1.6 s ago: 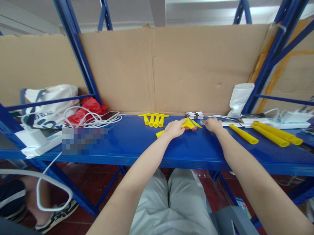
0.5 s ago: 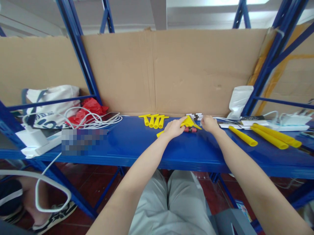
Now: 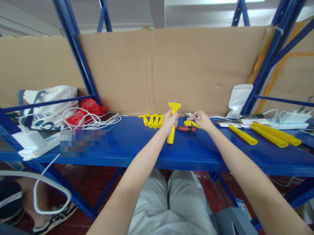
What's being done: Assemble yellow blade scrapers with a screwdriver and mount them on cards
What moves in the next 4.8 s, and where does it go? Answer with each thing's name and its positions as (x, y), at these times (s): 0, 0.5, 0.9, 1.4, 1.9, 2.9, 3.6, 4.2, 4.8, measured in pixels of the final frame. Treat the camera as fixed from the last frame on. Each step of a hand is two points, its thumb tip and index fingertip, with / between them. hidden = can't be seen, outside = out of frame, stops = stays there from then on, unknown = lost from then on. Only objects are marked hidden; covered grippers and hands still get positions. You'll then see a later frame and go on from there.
yellow blade scraper: (173, 121) (175, 131) (175, 131) (175, 131) (172, 130) (170, 132) stops
red and black screwdriver: (186, 129) (186, 129) (186, 129) (186, 129) (186, 129) (197, 112) stops
left hand: (177, 116)/(179, 114) (181, 125)/(181, 123) (182, 125)/(181, 123) (181, 124)/(181, 122) (178, 122)/(177, 121) (175, 125)/(175, 122) stops
right hand: (194, 116)/(191, 117) (188, 120)/(187, 121) (186, 120)/(186, 121) (185, 120)/(186, 117) (189, 132)/(193, 130) (207, 101)/(209, 107) (206, 103)/(208, 106) (206, 102)/(205, 106) (204, 105)/(204, 104)

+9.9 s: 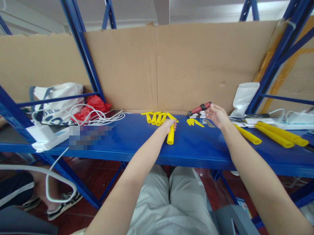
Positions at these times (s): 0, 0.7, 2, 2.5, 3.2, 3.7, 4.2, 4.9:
red and black screwdriver: (198, 110) (199, 109) (200, 113) (199, 111) (201, 113) (193, 121) (186, 126) (188, 127)
right hand: (208, 101)/(210, 107) (206, 102)/(208, 107) (208, 103)/(214, 110) (206, 102)/(210, 108) (210, 103)/(215, 109) (195, 116)/(201, 119) (190, 127)/(193, 127) (207, 124)/(202, 122)

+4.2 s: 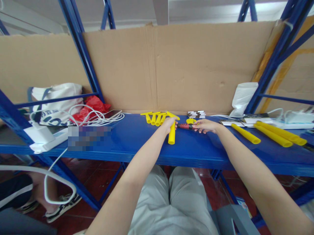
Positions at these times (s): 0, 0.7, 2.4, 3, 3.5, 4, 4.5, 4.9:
yellow blade scraper: (173, 129) (173, 129) (175, 130) (179, 130) (179, 129) (180, 129) (183, 125) (182, 126)
left hand: (177, 118)/(178, 119) (178, 123)/(180, 119) (181, 125)/(184, 120) (184, 126)/(188, 119) (185, 125)/(188, 118) (185, 124)/(188, 118) (183, 127)/(192, 120) (182, 126)/(191, 118)
right hand: (189, 127)/(193, 127) (207, 124)/(202, 122) (201, 121)/(199, 122) (190, 121)/(190, 122) (190, 121)/(191, 120) (190, 121)/(191, 118) (190, 120)/(192, 118) (195, 115)/(193, 115)

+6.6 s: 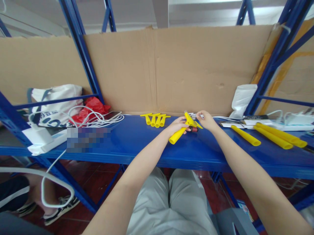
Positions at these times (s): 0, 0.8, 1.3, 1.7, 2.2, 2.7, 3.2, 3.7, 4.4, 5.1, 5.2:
yellow blade scraper: (182, 131) (183, 131) (182, 131) (183, 131) (183, 131) (182, 130) (174, 125) (174, 126) (175, 129) stops
red and black screwdriver: (189, 129) (189, 129) (189, 129) (189, 129) (189, 129) (189, 129) (187, 129) (186, 123) (202, 110) stops
left hand: (189, 126)/(190, 117) (190, 128)/(190, 118) (190, 128)/(191, 118) (190, 128)/(191, 118) (190, 127)/(191, 116) (191, 126)/(190, 116) (177, 120)/(174, 114) (175, 120)/(173, 115) (178, 124)/(174, 117) (179, 126)/(177, 118) (180, 126)/(177, 118)
right hand: (197, 116)/(195, 117) (191, 117)/(191, 118) (191, 117)/(191, 118) (191, 116)/(192, 118) (189, 115)/(191, 114) (188, 115)/(191, 116) (187, 128)/(191, 128) (190, 122)/(194, 125) (212, 101)/(212, 104) stops

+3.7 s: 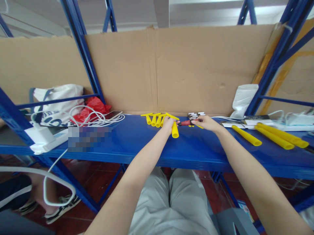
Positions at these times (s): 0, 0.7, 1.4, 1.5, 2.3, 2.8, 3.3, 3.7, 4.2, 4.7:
red and black screwdriver: (187, 123) (203, 110) (202, 110) (202, 110) (200, 111) (199, 111) (198, 109) stops
left hand: (176, 120)/(173, 114) (179, 124)/(175, 117) (180, 126)/(178, 118) (180, 126)/(178, 118) (179, 126)/(177, 119) (178, 126)/(176, 118) stops
right hand: (190, 121)/(195, 124) (213, 101)/(213, 104) (212, 101)/(212, 106) (212, 101)/(212, 106) (212, 100)/(211, 105) (211, 100)/(213, 107) (209, 100)/(210, 107) stops

